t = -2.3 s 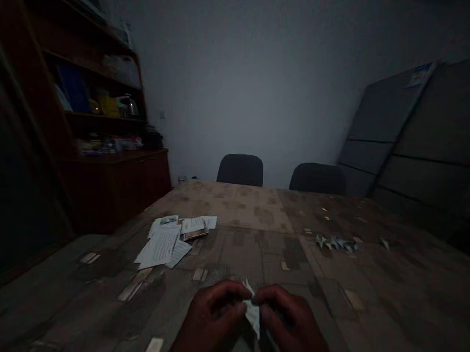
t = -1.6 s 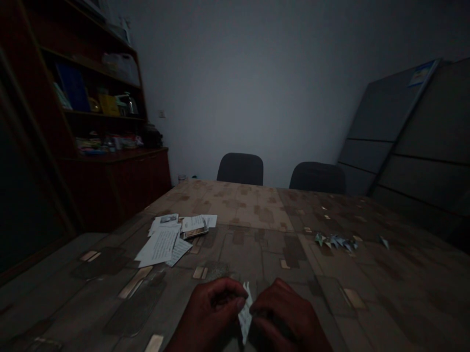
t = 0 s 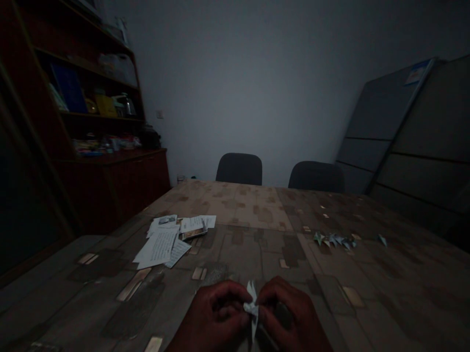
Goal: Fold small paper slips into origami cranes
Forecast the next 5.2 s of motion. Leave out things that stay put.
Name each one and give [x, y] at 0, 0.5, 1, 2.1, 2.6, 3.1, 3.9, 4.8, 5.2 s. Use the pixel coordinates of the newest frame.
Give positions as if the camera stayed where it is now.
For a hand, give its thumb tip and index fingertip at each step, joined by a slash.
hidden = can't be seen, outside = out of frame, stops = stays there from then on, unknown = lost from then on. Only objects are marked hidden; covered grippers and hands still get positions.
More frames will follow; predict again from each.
left hand: [248, 318]/[251, 307] [249, 314]/[246, 314] [249, 297]/[246, 308] [251, 303]/[246, 311] [254, 318]/[248, 319] [253, 305]/[242, 322] [247, 303]/[242, 323] [249, 307]/[245, 317] [246, 307]/[247, 312]
right hand: [260, 308]/[259, 314] [257, 312]/[257, 317] [255, 301]/[260, 312] [260, 292]/[263, 307] [258, 295]/[261, 306] [258, 298]/[259, 313] [262, 296]/[260, 313] [262, 296]/[257, 306] [259, 300]/[254, 306]

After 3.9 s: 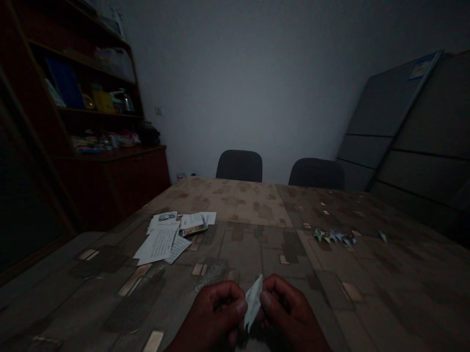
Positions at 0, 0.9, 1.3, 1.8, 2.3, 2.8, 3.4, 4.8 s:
left hand: [247, 298]/[242, 317] [249, 302]/[245, 311] [246, 302]/[246, 307] [248, 299]/[244, 291] [247, 293]/[246, 291] [246, 311]/[253, 307] [250, 296]/[242, 300] [249, 300]/[246, 304]
right hand: [262, 292]/[260, 308] [262, 292]/[257, 301] [259, 296]/[254, 301] [254, 301]/[258, 305] [259, 295]/[259, 302] [254, 294]/[256, 304] [254, 295]/[252, 299] [266, 314]/[255, 320]

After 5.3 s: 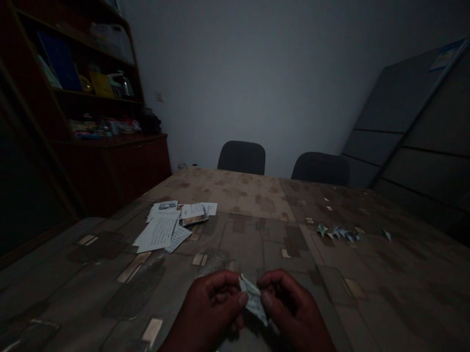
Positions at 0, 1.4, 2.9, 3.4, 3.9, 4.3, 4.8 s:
partly folded white paper crane: [253, 299] [252, 303] [252, 297] [251, 295] [251, 295] [249, 301] [248, 308]
left hand: [255, 295]/[251, 295] [250, 300]/[243, 300] [247, 289]/[245, 290] [247, 284]/[242, 285] [250, 294]/[248, 291] [248, 302]/[246, 289] [242, 294]/[241, 295]
right hand: [259, 292]/[259, 291] [257, 298]/[257, 298] [264, 295]/[258, 298] [260, 298]/[256, 296] [256, 303]/[253, 291] [251, 302]/[256, 310] [247, 299]/[259, 311]

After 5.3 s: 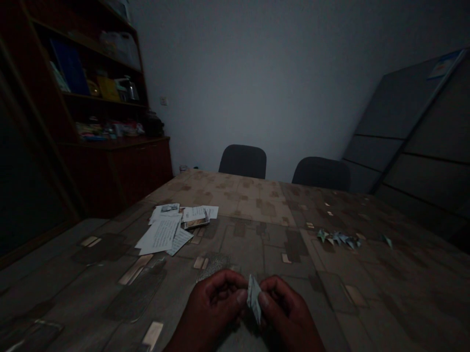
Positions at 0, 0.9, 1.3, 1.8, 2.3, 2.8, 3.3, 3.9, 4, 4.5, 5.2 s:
partly folded white paper crane: [254, 298] [252, 299] [252, 299] [251, 299] [251, 300] [252, 303] [247, 301] [255, 293] [256, 292] [251, 298] [249, 310]
left hand: [250, 293]/[246, 296] [248, 303]/[248, 296] [253, 301]/[245, 298] [250, 309]/[248, 298] [250, 304]/[248, 301] [247, 307]/[244, 311] [248, 298]/[254, 299] [249, 293]/[249, 289] [251, 291]/[249, 289] [249, 300]/[247, 304] [247, 296]/[244, 301]
right hand: [260, 291]/[259, 304] [259, 308]/[256, 298] [259, 304]/[258, 307] [257, 301]/[257, 307] [254, 299]/[256, 306] [262, 306]/[258, 315] [256, 313]/[248, 308] [264, 292]/[263, 297] [262, 289]/[262, 294] [257, 300]/[258, 300] [254, 306]/[256, 316]

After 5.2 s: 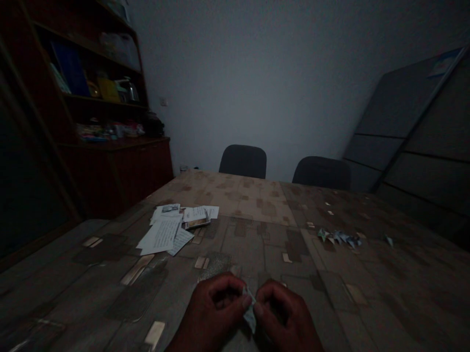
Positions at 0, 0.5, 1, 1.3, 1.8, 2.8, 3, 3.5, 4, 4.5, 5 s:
partly folded white paper crane: [250, 309] [245, 319] [250, 312] [245, 301] [253, 287] [254, 293] [256, 293] [256, 293] [256, 294] [254, 292] [251, 290]
left hand: [248, 295]/[245, 300] [244, 291]/[237, 307] [251, 291]/[244, 294] [248, 279]/[233, 294] [241, 273]/[246, 283] [249, 282]/[243, 303] [252, 288]/[247, 300] [253, 292]/[249, 299] [254, 291]/[249, 300] stops
right hand: [254, 305]/[257, 315] [251, 309]/[255, 321] [250, 301]/[257, 314] [247, 322]/[250, 313] [262, 290]/[262, 300] [257, 292]/[259, 294] [259, 288]/[258, 287] [258, 289]/[259, 289] [259, 290]/[261, 289] [260, 294]/[257, 301] [261, 293]/[256, 302]

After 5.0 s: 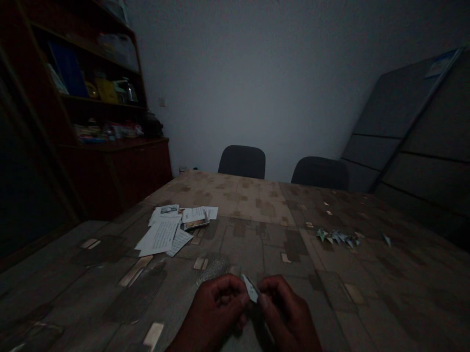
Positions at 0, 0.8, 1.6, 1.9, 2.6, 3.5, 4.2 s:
partly folded white paper crane: [250, 290] [248, 296] [249, 301] [249, 303] [248, 304] [251, 298] [254, 298]
left hand: [254, 295]/[247, 304] [249, 300]/[247, 309] [245, 298]/[246, 297] [245, 296]/[244, 297] [246, 294]/[241, 293] [246, 300]/[248, 286] [243, 295]/[250, 296]
right hand: [260, 293]/[255, 302] [254, 299]/[252, 303] [258, 303]/[260, 309] [256, 302]/[258, 301] [254, 302]/[257, 298] [257, 298]/[259, 295] [260, 301]/[257, 300]

